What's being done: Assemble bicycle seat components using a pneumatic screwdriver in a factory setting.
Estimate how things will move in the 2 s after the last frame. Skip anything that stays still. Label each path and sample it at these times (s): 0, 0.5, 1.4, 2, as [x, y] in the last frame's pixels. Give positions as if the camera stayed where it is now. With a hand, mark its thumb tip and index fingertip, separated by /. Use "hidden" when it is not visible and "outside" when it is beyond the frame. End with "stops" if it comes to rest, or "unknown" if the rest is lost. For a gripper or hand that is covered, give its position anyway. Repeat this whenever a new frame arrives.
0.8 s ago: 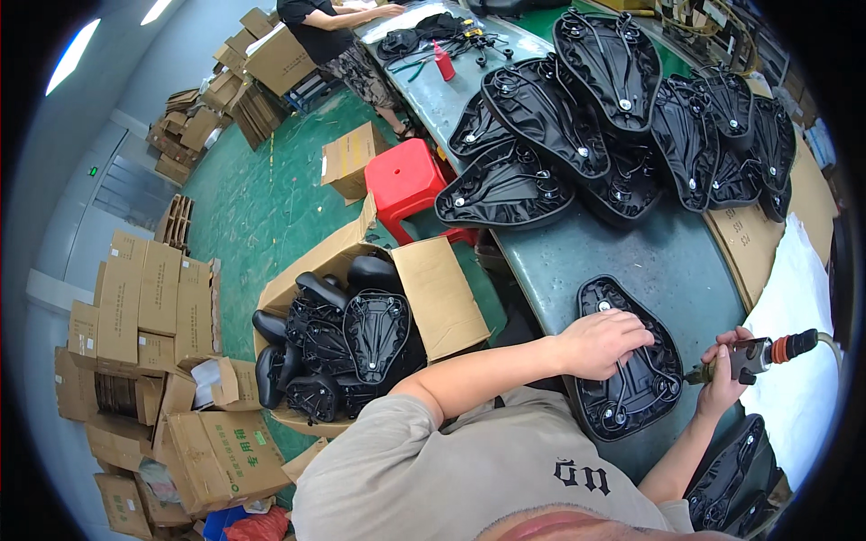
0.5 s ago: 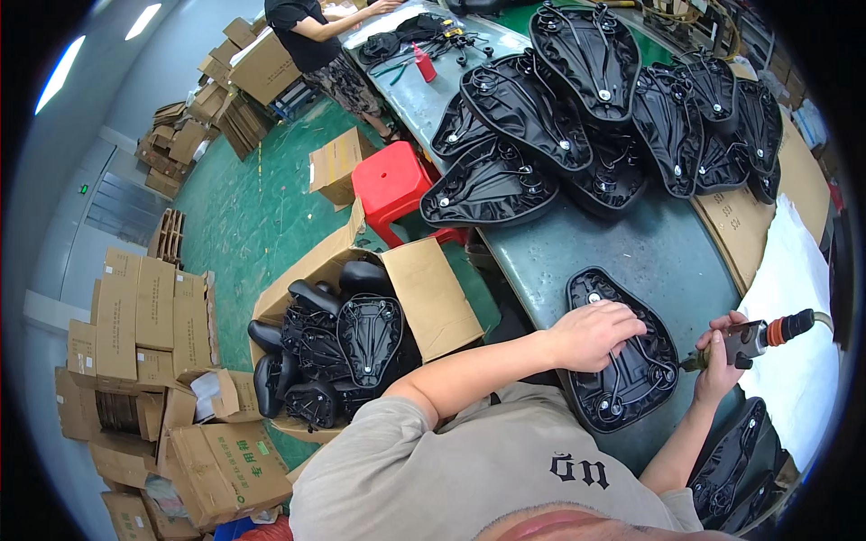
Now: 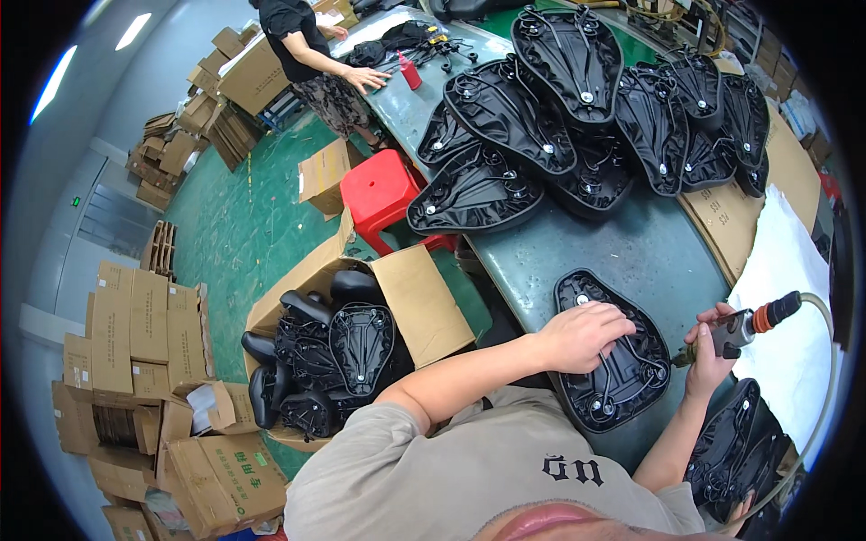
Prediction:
pneumatic screwdriver with orange collar: [736, 329] [737, 329] [710, 364] [645, 352]
left hand: [607, 345]/[628, 331] [605, 347]/[629, 332] [510, 339]/[505, 323] [424, 337]/[402, 319]
right hand: [703, 325]/[718, 304] [704, 324]/[719, 304] [711, 358]/[722, 355] [553, 323]/[559, 314]

